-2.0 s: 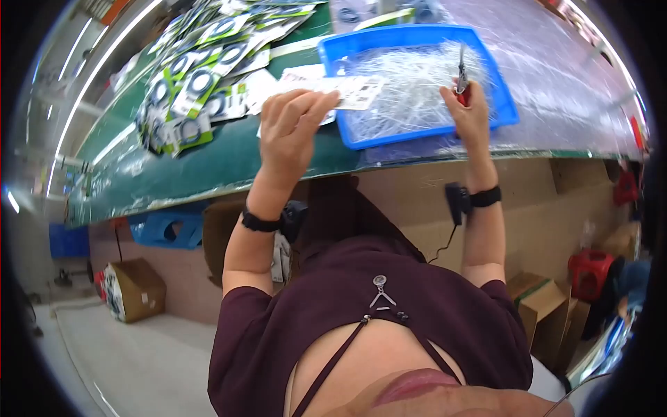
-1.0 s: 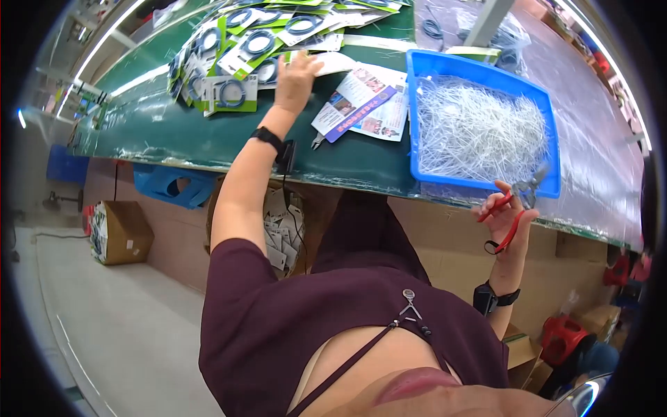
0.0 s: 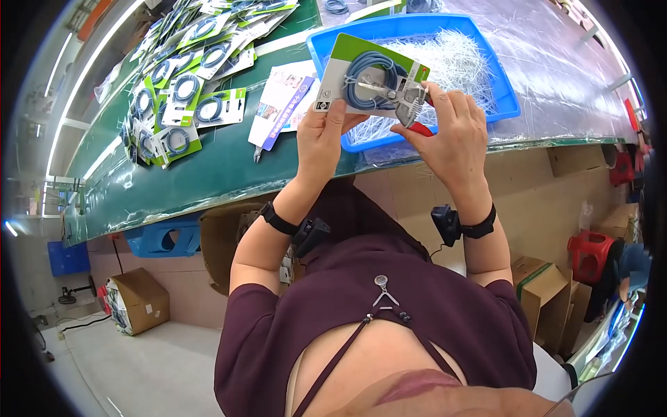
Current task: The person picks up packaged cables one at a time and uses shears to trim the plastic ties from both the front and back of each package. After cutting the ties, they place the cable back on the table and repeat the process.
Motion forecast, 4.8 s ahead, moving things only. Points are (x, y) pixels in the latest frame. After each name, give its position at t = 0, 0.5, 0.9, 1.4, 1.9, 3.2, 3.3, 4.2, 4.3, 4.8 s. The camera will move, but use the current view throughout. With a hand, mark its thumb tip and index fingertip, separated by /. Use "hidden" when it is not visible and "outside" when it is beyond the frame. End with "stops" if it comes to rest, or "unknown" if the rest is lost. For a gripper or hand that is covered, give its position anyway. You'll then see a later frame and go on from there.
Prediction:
red-handled shears: (409, 106) (409, 104) (423, 105) (438, 88) (465, 95) (453, 111) (452, 111) (462, 137) (460, 144) (452, 138)
blue cable on green-and-white card: (372, 79) (352, 85) (371, 93) (401, 89) (396, 80) (418, 102) (418, 103) (410, 107) stops
left hand: (337, 101)/(351, 89) (342, 110)/(340, 94) (349, 109)/(349, 94) (384, 101)/(388, 88) (370, 105)/(391, 96) (390, 130)/(420, 124) (392, 131)/(423, 125) (382, 126)/(410, 121) (380, 123)/(410, 120) (386, 123)/(409, 116)
right hand: (400, 127)/(426, 87) (415, 124)/(428, 78) (416, 127)/(424, 91) (414, 86)/(432, 69) (456, 103)/(467, 88) (457, 124)/(461, 97) (457, 125)/(460, 97) (469, 148)/(469, 127) (468, 154)/(467, 132) (460, 149)/(462, 134)

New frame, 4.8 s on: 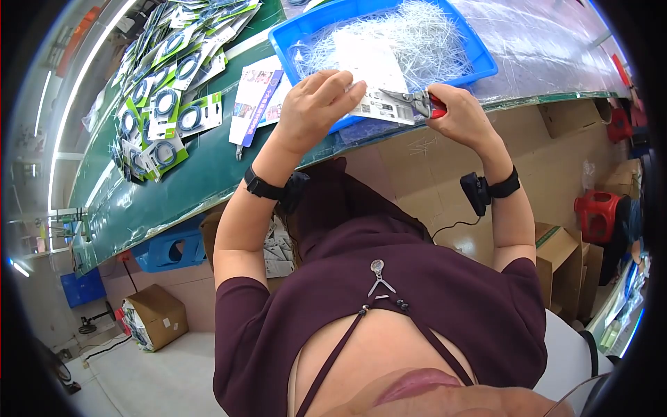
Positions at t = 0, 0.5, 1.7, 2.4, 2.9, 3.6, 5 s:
red-handled shears: (422, 103) (458, 94) (354, 103) (349, 108) (335, 111) (304, 132) (625, 177)
blue cable on green-and-white card: (373, 79) (181, 175) (265, 246) stops
blue-handled cutters: (240, 152) hidden hidden (195, 181) (218, 168) (257, 176) (154, 222)
folded printed leaflet: (258, 102) (258, 102) (258, 102) (213, 119) (255, 94) stops
left hand: (345, 97)/(365, 86) (159, 204)/(162, 198) (243, 149)/(230, 148) (188, 179)/(198, 185) (210, 169)/(216, 175) (242, 166)/(256, 172) (148, 219)/(150, 212)
right hand: (432, 113)/(432, 97) (472, 87)/(430, 73) (352, 120)/(361, 98) (342, 116)/(348, 92) (320, 132)/(314, 115) (300, 160)/(305, 149) (616, 178)/(622, 156)

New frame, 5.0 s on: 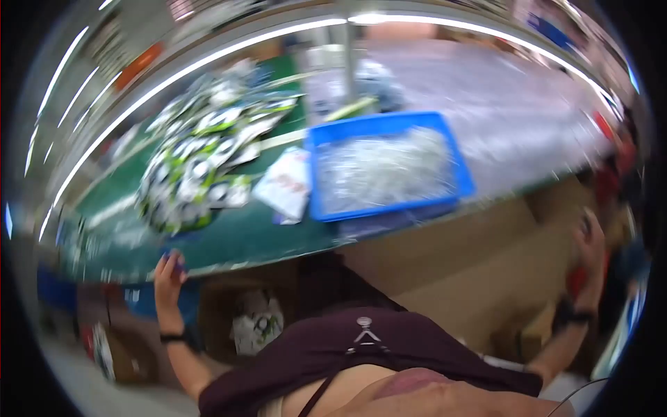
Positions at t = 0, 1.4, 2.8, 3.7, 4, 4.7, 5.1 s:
red-handled shears: (587, 225) (290, 159) (371, 146) (312, 229) (311, 268) (316, 284) (324, 267)
blue-handled cutters: (177, 263) (218, 195) (169, 48) hidden hidden hidden hidden
left hand: (170, 258)/(174, 254) (218, 178)/(228, 178) (163, 56)/(177, 57) (313, 250)/(319, 240) (321, 279)/(324, 273) (306, 319)/(315, 316) (297, 325)/(304, 321)
right hand: (578, 231)/(582, 210) (269, 172)/(259, 157) (370, 146)/(356, 151) (313, 237)/(299, 229) (317, 291)/(302, 268) (323, 293)/(307, 291) (328, 274)/(313, 271)

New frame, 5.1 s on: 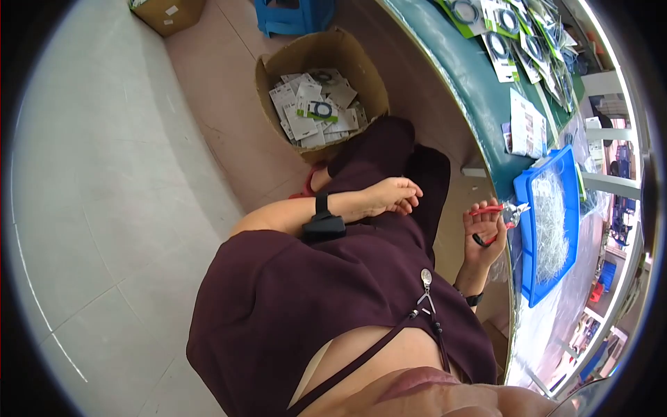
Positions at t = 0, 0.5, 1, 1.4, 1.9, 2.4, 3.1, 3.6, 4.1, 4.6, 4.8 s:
red-handled shears: (508, 214) (490, 205) (543, 270) (626, 172) (623, 130) (599, 189) (535, 205) (527, 171) (517, 156) (574, 205) (577, 233)
left hand: (414, 188)/(420, 194) (403, 189)/(401, 189) (440, 186)/(442, 186) (459, 163)/(459, 164) (486, 159)/(486, 161) (459, 165)/(461, 164) (479, 82)/(486, 85) (470, 80)/(476, 83) (472, 77)/(476, 78) (560, 84)/(562, 83) (582, 98)/(583, 89)
right hand: (502, 219)/(495, 199) (475, 216)/(468, 199) (521, 265)/(529, 250) (616, 178)/(611, 166) (618, 131)/(606, 124) (598, 197)/(581, 181) (526, 196)/(537, 191) (515, 174)/(529, 173) (507, 162)/(524, 161) (573, 209)/(563, 193) (574, 236)/(568, 220)

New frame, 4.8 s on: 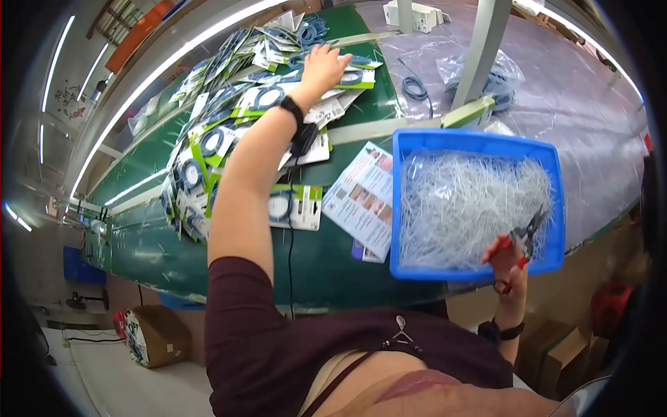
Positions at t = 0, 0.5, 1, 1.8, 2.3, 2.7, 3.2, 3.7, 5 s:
red-handled shears: (521, 242) (526, 229) (519, 231) (506, 235) (512, 237) (520, 230) (498, 250) (478, 257) (502, 269)
pile of carded blue cables: (245, 136) (258, 146) (244, 175) (251, 211) (257, 190) (269, 183) stops
blue cable on green-and-white card: (357, 63) (357, 63) (357, 63) (357, 63) (357, 63) (347, 87) (348, 120) (439, 230) (465, 245)
left hand: (350, 60)/(338, 49) (354, 81)/(346, 70) (337, 136)/(335, 124) (354, 200)/(355, 190) (357, 151)/(360, 139) (363, 110)/(357, 99) (304, 120)/(321, 109) (404, 260)/(426, 234) (440, 273)/(449, 240)
right hand: (514, 272)/(499, 236) (529, 250)/(506, 221) (522, 257)/(501, 228) (512, 258)/(489, 226) (516, 258)/(492, 227) (525, 257)/(498, 228) (501, 272)/(490, 235) (469, 279)/(495, 254) (492, 291)/(513, 268)

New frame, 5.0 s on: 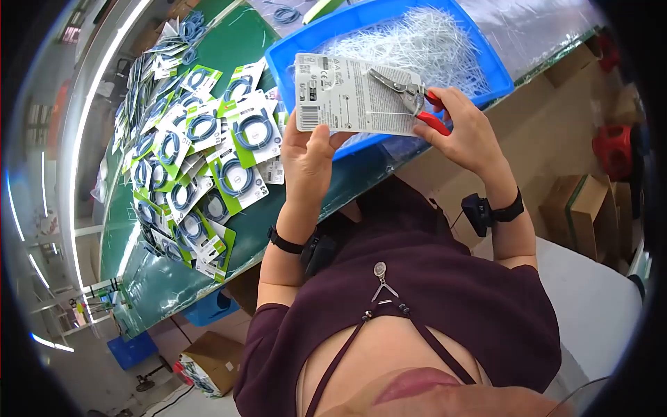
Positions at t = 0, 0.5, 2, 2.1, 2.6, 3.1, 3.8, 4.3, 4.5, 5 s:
red-handled shears: (417, 99) (414, 100) (396, 107) (394, 108) (423, 121) (429, 131) (473, 105) (431, 135) (434, 132) (431, 127)
blue cable on green-and-white card: (359, 96) (354, 101) (375, 113) (373, 114) (372, 116) (368, 110) (341, 90) (353, 103) (347, 99) (319, 108)
left hand: (322, 125)/(316, 92) (311, 124)/(312, 97) (335, 125)/(341, 101) (336, 126)/(341, 102) (334, 125)/(339, 104) (331, 126)/(335, 105) (333, 131)/(314, 104) (342, 142)/(336, 143) (343, 139)/(341, 143) (350, 142)/(359, 147)
right hand: (421, 128)/(432, 93) (421, 126)/(430, 94) (414, 135)/(413, 100) (411, 134)/(412, 101) (436, 146)/(435, 116) (446, 156)/(443, 120) (459, 134)/(463, 98) (455, 154)/(449, 114) (458, 154)/(451, 116) (452, 148)/(448, 110)

